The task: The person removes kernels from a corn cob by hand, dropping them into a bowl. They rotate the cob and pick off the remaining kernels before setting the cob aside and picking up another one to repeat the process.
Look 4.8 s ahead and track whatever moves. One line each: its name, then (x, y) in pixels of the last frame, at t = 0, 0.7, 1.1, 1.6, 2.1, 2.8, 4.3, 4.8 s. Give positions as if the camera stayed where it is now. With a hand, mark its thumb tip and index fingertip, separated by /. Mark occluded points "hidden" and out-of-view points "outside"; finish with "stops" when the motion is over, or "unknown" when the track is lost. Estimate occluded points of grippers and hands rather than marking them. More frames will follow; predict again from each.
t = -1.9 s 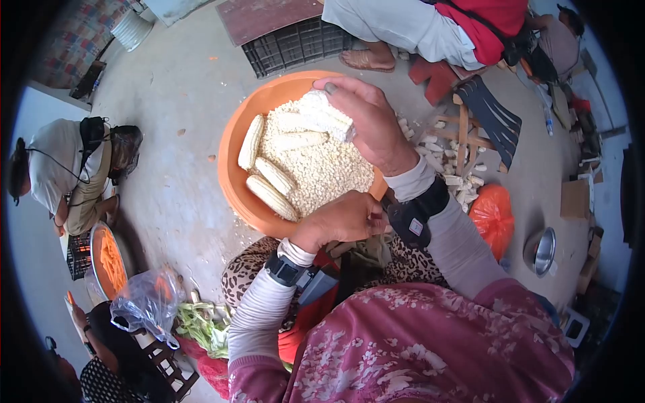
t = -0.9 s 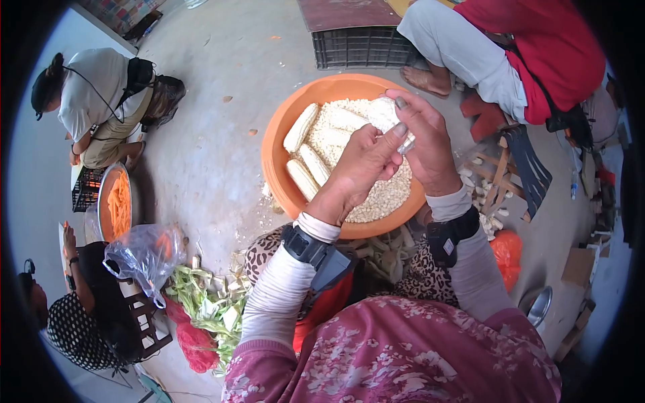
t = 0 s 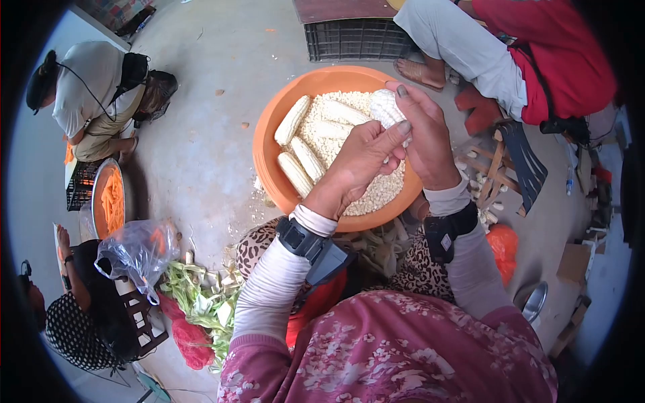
short white corn cob: (390, 114) (397, 111) (388, 112) (391, 113) (402, 113) (402, 121) (398, 131) (392, 135)
left hand: (402, 124)/(404, 140) (387, 107)/(403, 130) (398, 117)/(397, 140) (402, 127)/(402, 146) (405, 122)/(408, 143) (376, 98)/(386, 134) (395, 156)/(388, 125) (396, 156)/(388, 134)
right hand: (403, 92)/(389, 88) (417, 88)/(399, 82) (408, 91)/(389, 87) (403, 95)/(391, 87) (414, 89)/(396, 81) (409, 88)/(395, 90) (418, 88)/(395, 87) (398, 105)/(384, 97)

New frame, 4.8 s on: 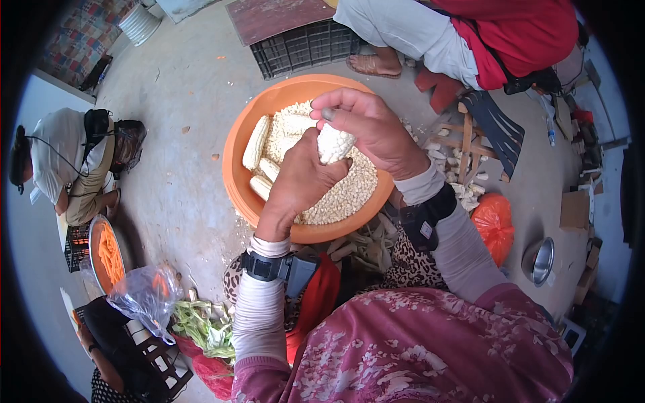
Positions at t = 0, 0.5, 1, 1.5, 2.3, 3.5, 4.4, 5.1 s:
short white corn cob: (335, 142) (335, 142) (336, 145) (338, 146) (321, 126) (311, 121) (319, 109) (311, 119)
left hand: (346, 161)/(334, 141) (343, 162)/(328, 141) (344, 166)/(334, 148) (347, 166)/(336, 150) (339, 155)/(334, 140) (277, 111)/(298, 129) (286, 114)/(304, 120) (302, 114)/(309, 124)
right hand: (328, 113)/(316, 108) (326, 110)/(315, 106) (329, 119)/(313, 111) (329, 119)/(316, 111) (317, 134)/(309, 117) (306, 142)/(301, 109) (325, 136)/(308, 101) (309, 144)/(299, 112)

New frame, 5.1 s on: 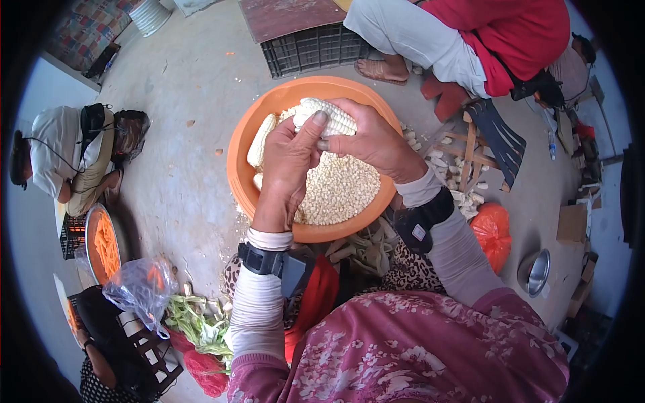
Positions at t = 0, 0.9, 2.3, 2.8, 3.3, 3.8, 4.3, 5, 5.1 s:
left hand: (317, 112)/(322, 123) (321, 115)/(325, 119) (309, 110)/(315, 126) (311, 110)/(322, 120) (316, 117)/(322, 127) (311, 111)/(318, 125) (294, 103)/(312, 115) stops

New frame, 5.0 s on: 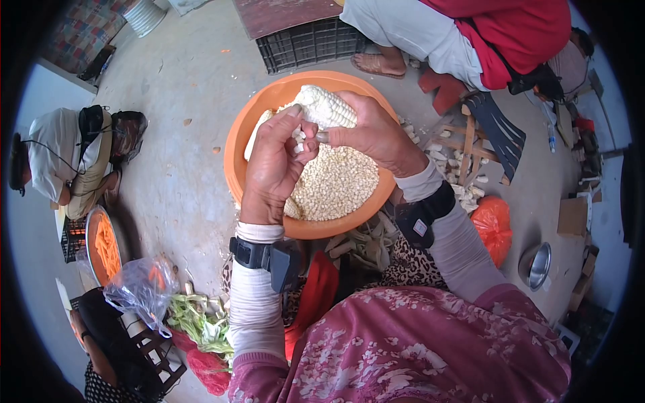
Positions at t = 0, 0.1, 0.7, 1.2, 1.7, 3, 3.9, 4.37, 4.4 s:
left hand: (288, 103)/(305, 116) (287, 101)/(304, 114) (310, 109)/(315, 121) (303, 103)/(313, 123) (297, 102)/(309, 119) (332, 111)/(328, 110) (330, 115)/(328, 113) stops

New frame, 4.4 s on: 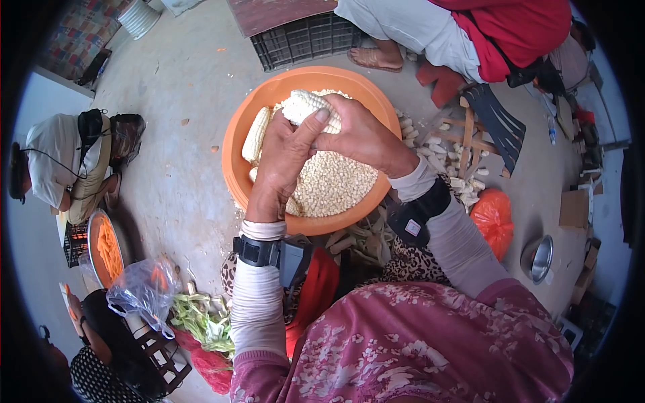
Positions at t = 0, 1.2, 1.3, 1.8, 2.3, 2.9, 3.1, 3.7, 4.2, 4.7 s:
left hand: (325, 112)/(323, 114) (316, 104)/(321, 112) (316, 105)/(323, 112) (316, 107)/(316, 116) (309, 101)/(319, 113) (310, 110)/(317, 124) (292, 98)/(313, 111) (297, 99)/(315, 119) (304, 108)/(313, 119) (323, 111)/(321, 113)

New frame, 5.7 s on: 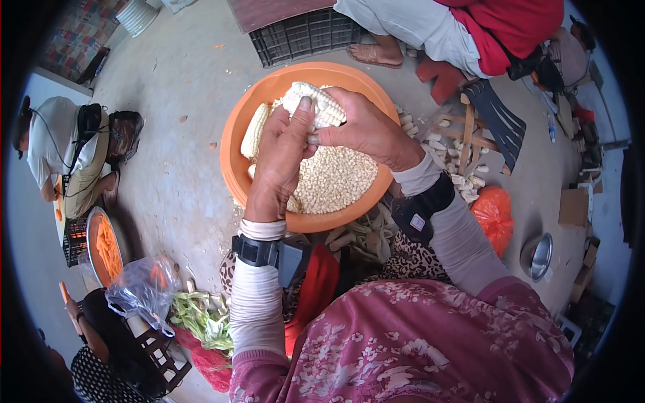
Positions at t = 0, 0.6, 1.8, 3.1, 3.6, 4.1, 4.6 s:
short white corn cob: (314, 105) (316, 104) (343, 99) (327, 105) (325, 100) (319, 104) (322, 107)
handful of white corn kernels: hidden (307, 142) (310, 133) (328, 154) (317, 150) stops
left hand: (308, 100)/(317, 107) (313, 110)/(315, 106) (281, 92)/(325, 113) (334, 110)/(344, 132) (312, 110)/(331, 128) (320, 117)/(331, 135) (316, 106)/(330, 128)
right hand: (320, 136)/(307, 103) (319, 135)/(308, 100) (352, 69)/(326, 74) (328, 81)/(320, 74) (328, 72)/(314, 69) (321, 76)/(308, 76) (326, 74)/(312, 77)

